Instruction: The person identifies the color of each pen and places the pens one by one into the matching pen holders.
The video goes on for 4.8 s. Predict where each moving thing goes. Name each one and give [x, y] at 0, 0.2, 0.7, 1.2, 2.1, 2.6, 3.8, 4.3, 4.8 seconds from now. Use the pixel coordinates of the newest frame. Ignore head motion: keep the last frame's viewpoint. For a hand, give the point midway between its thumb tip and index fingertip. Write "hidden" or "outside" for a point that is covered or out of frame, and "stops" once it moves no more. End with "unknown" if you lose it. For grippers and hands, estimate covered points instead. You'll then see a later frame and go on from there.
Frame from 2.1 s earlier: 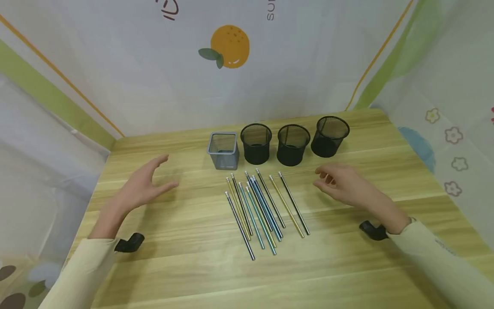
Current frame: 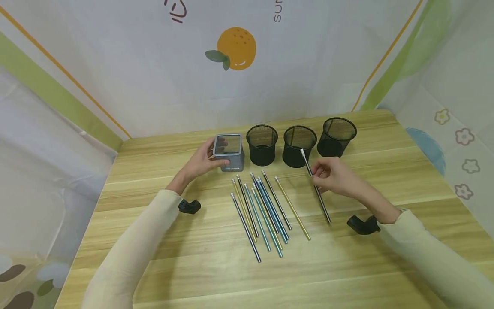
black pencil: [316, 186] [315, 182] [317, 174] [320, 166] [329, 152] [344, 135] [371, 101] [374, 94] [369, 102]
right hand: [309, 179] [309, 175] [311, 167] [315, 161] [327, 150] [341, 134] [369, 101] [372, 94] [368, 102]

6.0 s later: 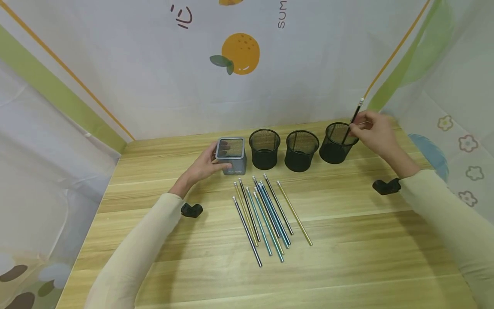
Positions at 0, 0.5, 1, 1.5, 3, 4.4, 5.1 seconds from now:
black pencil: [350, 128] [338, 131] stops
right hand: [349, 125] [344, 126] [348, 125] [342, 125] [304, 168] [289, 205] [293, 205]

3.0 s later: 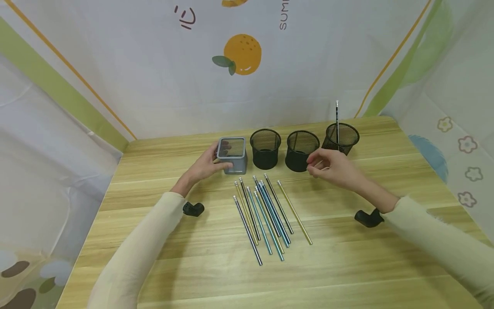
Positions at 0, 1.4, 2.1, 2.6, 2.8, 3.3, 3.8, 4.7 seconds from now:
yellow pencil: [295, 212] [297, 212] [298, 211] [301, 211] [302, 209] [302, 203] [303, 193] [304, 174]
right hand: [305, 168] [289, 204] [293, 204] [294, 204] [296, 202] [296, 198] [298, 188] [300, 172]

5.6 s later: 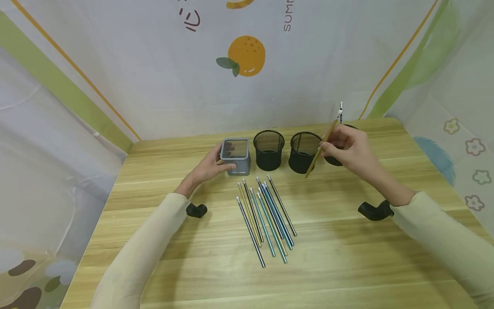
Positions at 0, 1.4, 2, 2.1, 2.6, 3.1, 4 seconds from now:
yellow pencil: [323, 144] [326, 137] [314, 144] [312, 145] [298, 143] stops
right hand: [319, 145] [324, 138] [311, 143] [309, 143] [306, 144] [311, 141] [302, 161]

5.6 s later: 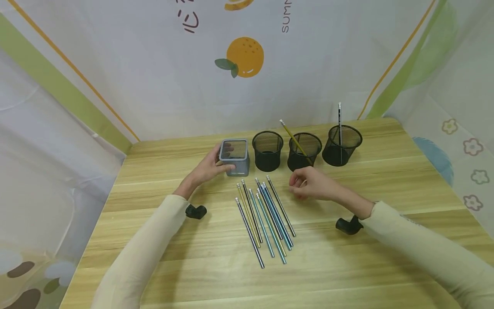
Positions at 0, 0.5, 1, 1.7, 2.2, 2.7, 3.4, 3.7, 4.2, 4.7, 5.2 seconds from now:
black pencil: [281, 206] [281, 206] [281, 206] [283, 205] [285, 206] [291, 204] [298, 197] [301, 194] [303, 188] [305, 182] [307, 176]
right hand: [287, 190] [283, 195] [278, 199] [279, 198] [279, 199] [283, 198] [290, 191] [293, 188] [295, 182] [300, 176] [302, 171]

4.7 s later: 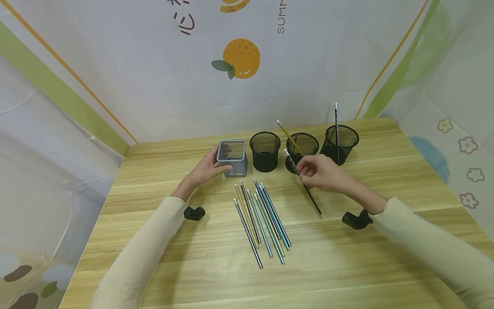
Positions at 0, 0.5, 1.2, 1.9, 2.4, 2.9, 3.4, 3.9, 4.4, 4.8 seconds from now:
black pencil: [303, 182] [304, 176] [311, 163] [328, 137] [340, 126] [355, 111] [362, 111] [353, 121] [345, 129] [339, 133]
right hand: [297, 176] [299, 171] [306, 159] [325, 134] [337, 123] [351, 109] [361, 109] [352, 119] [344, 127] [339, 130]

